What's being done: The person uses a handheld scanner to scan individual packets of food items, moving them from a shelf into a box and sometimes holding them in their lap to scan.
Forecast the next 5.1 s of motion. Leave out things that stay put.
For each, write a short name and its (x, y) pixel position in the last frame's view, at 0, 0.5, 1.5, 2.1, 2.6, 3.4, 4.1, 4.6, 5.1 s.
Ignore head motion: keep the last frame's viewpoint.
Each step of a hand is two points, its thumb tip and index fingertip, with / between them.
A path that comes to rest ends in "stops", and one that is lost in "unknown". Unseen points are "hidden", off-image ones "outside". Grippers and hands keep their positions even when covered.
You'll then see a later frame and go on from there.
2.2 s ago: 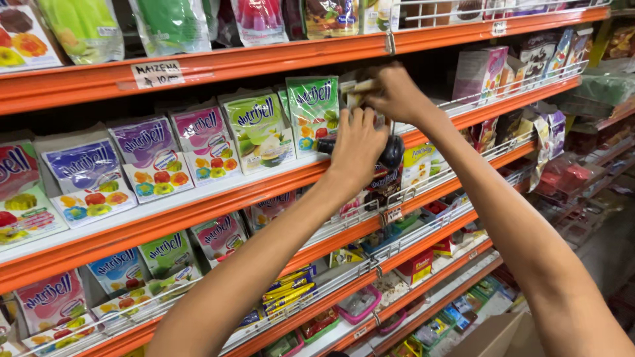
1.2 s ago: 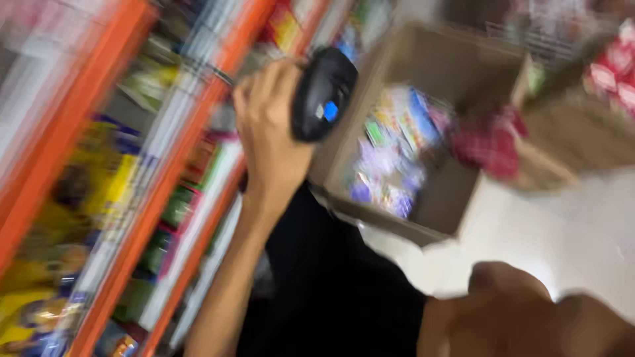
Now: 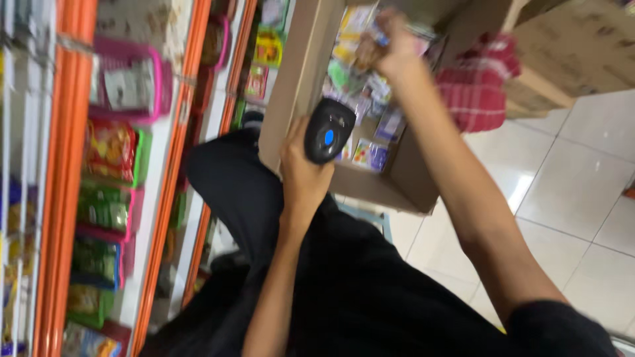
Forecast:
black handheld barcode scanner: (328, 130) (323, 141) outside outside outside outside outside outside outside
yellow Nutrijell packet: hidden (359, 66) (201, 301) (154, 341) (141, 343) outside outside hidden outside
left hand: (326, 149)/(318, 123) (335, 155)/(317, 130) outside outside (166, 347)/(159, 350) outside outside outside outside
right hand: (388, 14)/(380, 21) (356, 62)/(354, 69) (199, 297)/(195, 281) (156, 335)/(131, 296) (191, 356)/(138, 355) (147, 340)/(134, 301) unknown

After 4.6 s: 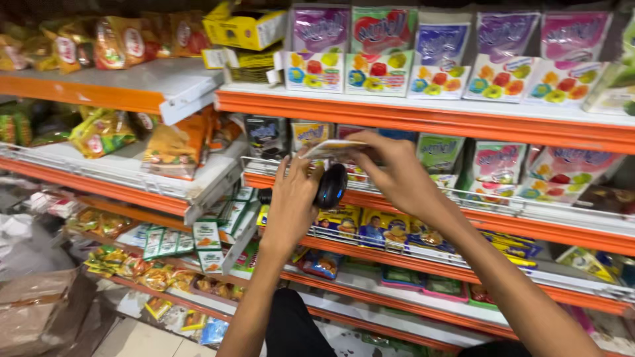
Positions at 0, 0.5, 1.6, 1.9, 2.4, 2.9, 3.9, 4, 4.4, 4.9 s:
black handheld barcode scanner: (330, 186) (326, 193) (330, 184) (331, 178) (481, 325) outside outside outside outside outside
yellow Nutrijell packet: (332, 149) (315, 130) (322, 138) (315, 134) (333, 126) hidden hidden hidden hidden hidden
left hand: (308, 197)/(320, 165) (306, 202)/(320, 175) (313, 199)/(329, 169) (315, 187)/(329, 158) (477, 341)/(487, 299) outside outside outside outside outside
right hand: (355, 157)/(348, 141) (328, 141)/(327, 130) (317, 149)/(312, 116) (316, 144)/(319, 123) (507, 352)/(499, 325) outside outside outside outside outside

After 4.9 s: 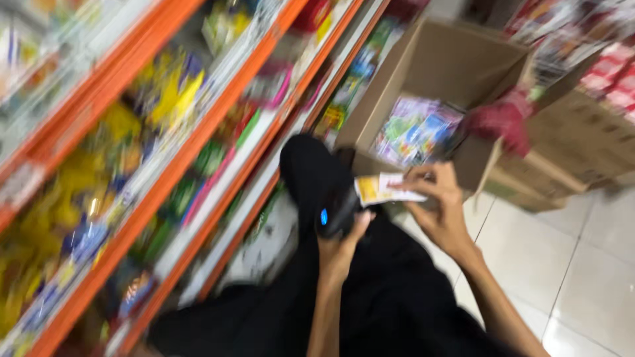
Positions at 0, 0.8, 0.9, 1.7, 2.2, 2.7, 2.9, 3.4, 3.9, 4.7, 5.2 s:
black handheld barcode scanner: (335, 211) (147, 350) (161, 336) (154, 350) (178, 328) (196, 320) (208, 314) (200, 322) (237, 304) (226, 352) outside
yellow Nutrijell packet: (390, 188) (216, 307) (186, 295) (193, 298) (196, 291) (198, 288) (221, 283) (220, 278) (223, 253) (229, 294) outside
left hand: (368, 216)/(363, 203) (184, 338)/(169, 327) (188, 313)/(178, 317) (179, 317)/(172, 323) (195, 294)/(164, 311) (201, 301)/(186, 313) (212, 311)/(191, 303) (210, 312)/(187, 311) (245, 305)/(236, 306) (221, 343)/(202, 337) outside
right hand: (400, 205)/(391, 187) (284, 279)/(266, 240) (277, 278)/(257, 249) (200, 279)/(186, 272) (202, 279)/(211, 282) (220, 292)/(203, 268) (236, 300)/(203, 283) (226, 288)/(208, 278) (226, 260)/(217, 239) (217, 287)/(218, 284) (258, 261)/(257, 283)

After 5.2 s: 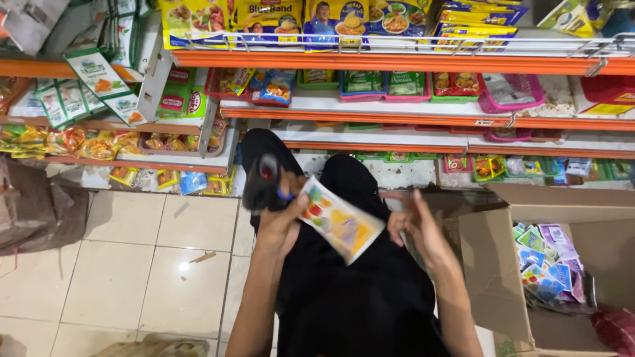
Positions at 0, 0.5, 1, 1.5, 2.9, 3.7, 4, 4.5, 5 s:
black handheld barcode scanner: (264, 183) (282, 149) (276, 136) (183, 70) outside (436, 127) (539, 210) (569, 244) (554, 250)
yellow Nutrijell packet: (340, 220) (316, 168) (341, 146) (292, 60) outside hidden hidden hidden hidden
left hand: (313, 198)/(292, 195) (310, 157)/(295, 150) (314, 138)/(304, 132) (250, 78)/(229, 72) outside (444, 135)/(444, 107) (524, 212)/(551, 202) (548, 238)/(580, 229) (533, 242)/(563, 232)
right hand: (417, 191)/(382, 197) (414, 169)/(380, 178) (344, 168)/(345, 146) (316, 73)/(303, 64) outside (475, 122)/(453, 104) outside (581, 226)/(592, 228) (547, 251)/(557, 245)

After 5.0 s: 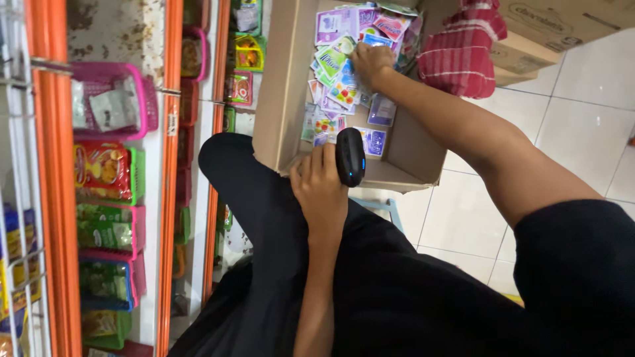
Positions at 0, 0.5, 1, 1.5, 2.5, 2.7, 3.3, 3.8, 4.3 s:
black handheld barcode scanner: (350, 157) (268, 211) outside outside outside outside outside outside outside
blue Nutrijell packet: (369, 50) (333, 127) (178, 294) outside outside outside (169, 352) outside outside
left hand: (337, 170)/(330, 144) (307, 203)/(291, 186) (171, 325)/(149, 339) outside outside outside outside outside outside
right hand: (365, 71)/(361, 57) (359, 150)/(344, 134) (263, 287)/(255, 275) (179, 356)/(151, 348) outside/(174, 339) outside/(194, 350) (160, 344)/(172, 330) (188, 356)/(188, 343) outside

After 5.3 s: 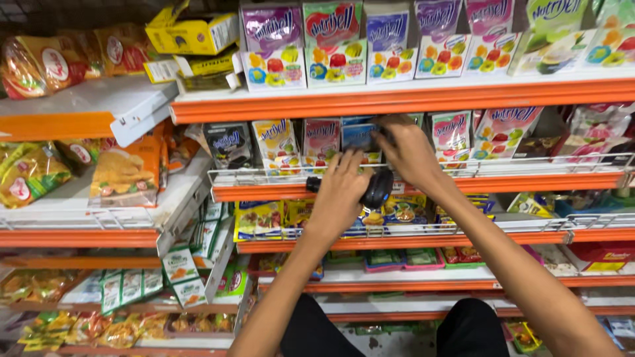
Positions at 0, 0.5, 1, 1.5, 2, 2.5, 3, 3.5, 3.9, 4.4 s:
black handheld barcode scanner: (374, 187) (374, 193) (517, 309) outside outside outside (431, 335) (394, 337) (394, 330) (376, 311)
blue Nutrijell packet: (359, 136) (358, 142) (357, 122) hidden hidden hidden hidden hidden hidden hidden
blue Nutrijell packet: hidden hidden hidden outside outside outside outside (421, 338) (434, 343) (429, 335)
left hand: (356, 194)/(368, 170) (353, 204)/(368, 173) (518, 314)/(522, 292) outside outside outside (460, 355)/(451, 352) (395, 345)/(395, 325) (407, 338)/(400, 327) (409, 328)/(396, 322)
right hand: (376, 135)/(377, 122) (360, 144)/(376, 121) (556, 315)/(573, 275) outside outside outside outside outside/(481, 356) outside/(478, 343) (454, 352)/(459, 314)

